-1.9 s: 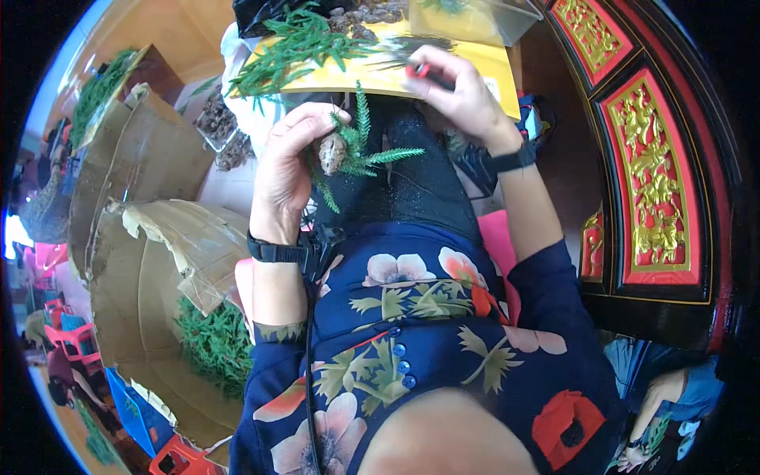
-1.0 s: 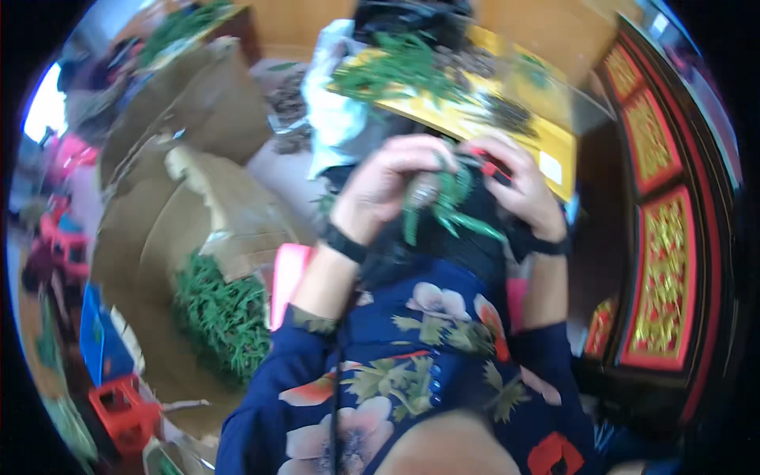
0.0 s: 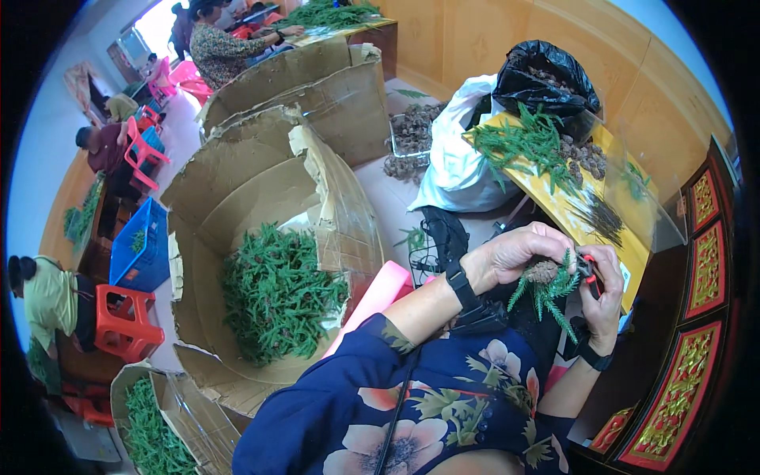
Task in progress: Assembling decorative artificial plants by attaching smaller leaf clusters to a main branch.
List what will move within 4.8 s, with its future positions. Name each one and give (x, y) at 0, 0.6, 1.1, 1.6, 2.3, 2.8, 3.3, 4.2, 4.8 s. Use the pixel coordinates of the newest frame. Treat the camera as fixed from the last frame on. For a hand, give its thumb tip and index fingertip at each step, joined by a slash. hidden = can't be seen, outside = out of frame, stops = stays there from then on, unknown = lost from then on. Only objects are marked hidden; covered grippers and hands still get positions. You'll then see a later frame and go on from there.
red-handled needle-nose pliers: (587, 270) (571, 262) (571, 263) (570, 249) (572, 255) (573, 252) (573, 255) (566, 246) (568, 247)
green sprig with pine cone attached: (549, 281) (538, 275) (528, 274) (542, 242) (536, 258) (535, 257) (538, 261) (549, 232) (546, 237)
left hand: (565, 260)/(569, 271) (547, 249)/(555, 258) (544, 238)/(556, 239) (553, 227)/(553, 222) (550, 237)/(559, 237) (549, 233)/(554, 234) (547, 242)/(550, 238) (553, 223)/(552, 216) (553, 226)/(552, 221)
right hand: (587, 282)/(583, 253) (575, 275)/(576, 245) (575, 273)/(576, 251) (573, 268)/(579, 252) (569, 270)/(575, 253) (571, 263)/(581, 247) (572, 266)/(581, 254) (560, 262)/(566, 263) (566, 264)/(575, 263)

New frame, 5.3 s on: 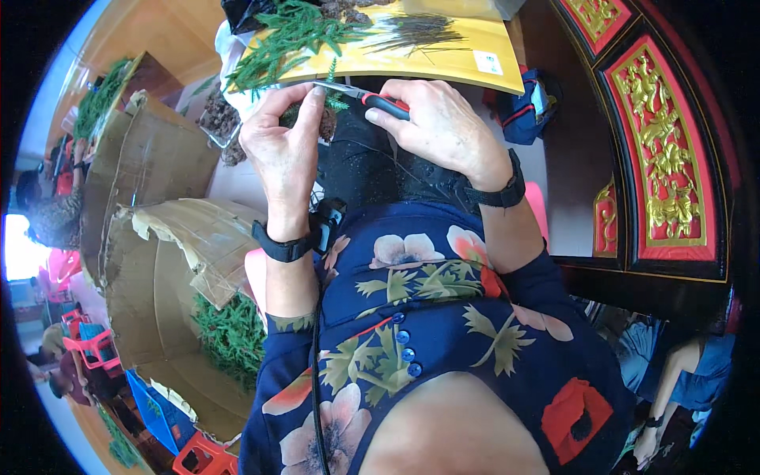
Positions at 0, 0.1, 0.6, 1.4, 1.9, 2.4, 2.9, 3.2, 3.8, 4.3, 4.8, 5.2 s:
red-handled needle-nose pliers: (367, 97) (366, 98) (360, 88) (293, 57) (312, 45) (323, 58) (331, 69) (333, 70) (331, 74) (329, 79) (332, 75) (336, 71)
green sprig with pine cone attached: (327, 114) (327, 114) (330, 123) (299, 112) (281, 105) (283, 102) (291, 113) (287, 114) (291, 116) (290, 121) (288, 123) (291, 130)
left hand: (316, 92)/(312, 88) (315, 92)/(312, 89) (319, 90)/(318, 85) (268, 88)/(272, 78) (268, 87)/(260, 78) (274, 85)/(262, 71) (262, 85)/(262, 69) (257, 86)/(257, 72) (267, 91)/(264, 75) (265, 92)/(266, 79) (262, 92)/(265, 80) (265, 96)/(272, 89)
right hand: (376, 115)/(392, 109) (374, 116)/(391, 108) (380, 104)/(387, 93) (308, 38)/(316, 12) (336, 53)/(341, 38) (348, 74)/(342, 53) (358, 86)/(353, 44) (365, 94)/(355, 62) (358, 103)/(343, 87) (355, 101)/(352, 85) (356, 94)/(356, 65) (359, 89)/(354, 54)

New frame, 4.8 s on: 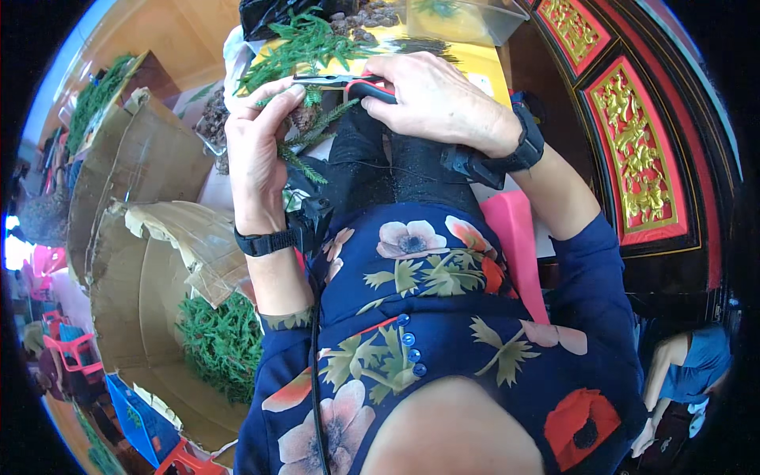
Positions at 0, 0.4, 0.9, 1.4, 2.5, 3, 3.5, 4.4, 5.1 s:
red-handled needle-nose pliers: (354, 83) (356, 81) (357, 87) (361, 87) (356, 88) (375, 68) (475, 21) (491, 73) (491, 73)
green sprig with pine cone attached: (305, 125) (306, 132) (318, 137) (317, 133) (305, 106) (324, 90) outside hidden hidden
left hand: (292, 90)/(294, 80) (295, 94)/(300, 88) (319, 95)/(323, 94) (319, 97)/(316, 91) (326, 100)/(310, 87) (346, 100)/(314, 66) (334, 100)/(294, 69) (407, 102)/(405, 89) (336, 163)/(337, 162)
right hand: (375, 101)/(374, 77) (376, 98)/(372, 68) (377, 97)/(375, 82) (374, 108)/(380, 91) (365, 110)/(373, 99) (374, 89)/(383, 83) (460, 31)/(474, 33) (449, 63)/(460, 56) (421, 76)/(417, 76)

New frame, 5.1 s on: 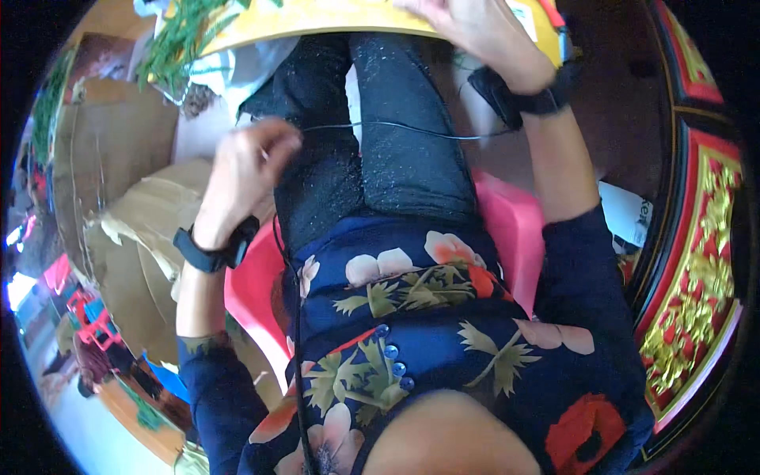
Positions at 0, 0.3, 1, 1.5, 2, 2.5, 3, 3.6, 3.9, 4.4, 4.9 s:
small brown pine cone: hidden hidden hidden hidden hidden hidden outside outside outside (192, 81) (165, 192)
thin brown wire: hidden hidden hidden hidden hidden hidden hidden hidden outside (231, 63) (164, 221)
left hand: (288, 144)/(292, 137) (287, 126)/(290, 102) (338, 174)/(332, 152) (335, 176)/(341, 135) (321, 150)/(321, 113) outside outside outside outside (221, 82)/(183, 74) (191, 188)/(145, 184)
right hand: outside (366, 144)/(349, 124) outside outside outside outside outside outside outside (268, 45)/(263, 39) (218, 202)/(212, 200)

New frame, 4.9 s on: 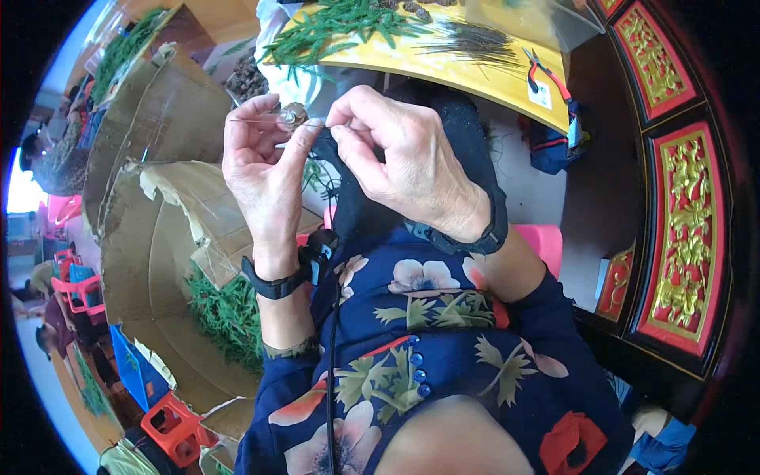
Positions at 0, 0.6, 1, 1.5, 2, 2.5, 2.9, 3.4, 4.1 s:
small brown pine cone: (293, 115) (305, 114) (312, 118) (317, 121) (320, 119) (316, 128) (313, 134) (329, 144) (323, 139)
thin brown wire: (297, 122) (314, 121) (310, 121) (319, 125) (326, 118) (323, 116) (319, 122) (333, 130) (316, 121)
left hand: (317, 123)/(282, 101) (330, 125)/(301, 96) (335, 128)/(312, 101) (342, 138)/(317, 109) (338, 136)/(320, 107) (299, 117)/(320, 98) (278, 128)/(313, 106) (292, 139)/(329, 119) (310, 125)/(321, 108)
right hand: (346, 131)/(348, 123) (366, 131)/(369, 123) (369, 135)/(370, 128) (375, 136)/(374, 128) (381, 132)/(382, 125) (378, 129)/(378, 122) (378, 129)/(379, 120) (393, 119)/(388, 116) (387, 114)/(384, 102)

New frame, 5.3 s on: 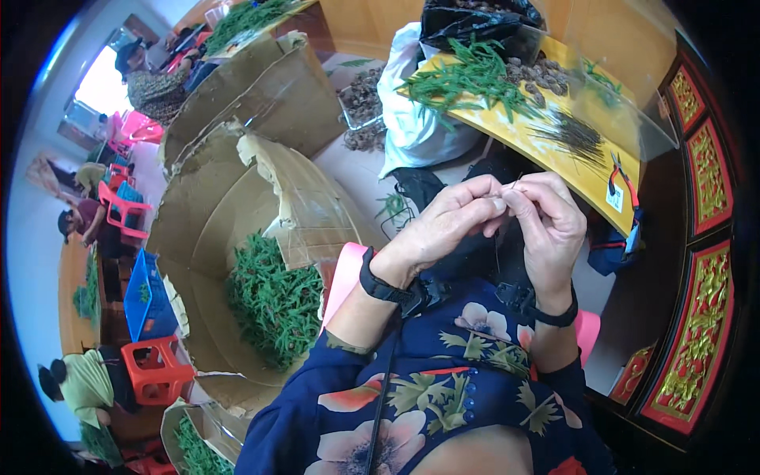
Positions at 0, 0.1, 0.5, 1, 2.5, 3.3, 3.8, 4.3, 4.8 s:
small brown pine cone: (499, 207) (502, 207) (480, 192) (470, 193) (482, 196) (475, 188) (483, 188) (524, 187) (517, 195)
thin brown wire: (499, 226) (502, 229) (495, 180) (484, 187) (500, 191) (492, 181) (496, 178) (542, 176) (533, 179)
left hand: (503, 204)/(509, 205) (506, 201)/(511, 206) (484, 189)/(488, 196) (472, 188)/(473, 197) (482, 196)/(490, 202) (489, 187)/(488, 189) (497, 190)/(489, 186) (496, 95)/(495, 88) (500, 58)/(498, 56)
right hand: (509, 191)/(508, 189) (517, 191)/(516, 190) (500, 188)/(504, 182) (501, 191)/(501, 179) (513, 198)/(511, 175) (498, 180)/(497, 180) (502, 177)/(497, 177) (540, 183)/(533, 184) (532, 188)/(525, 188)

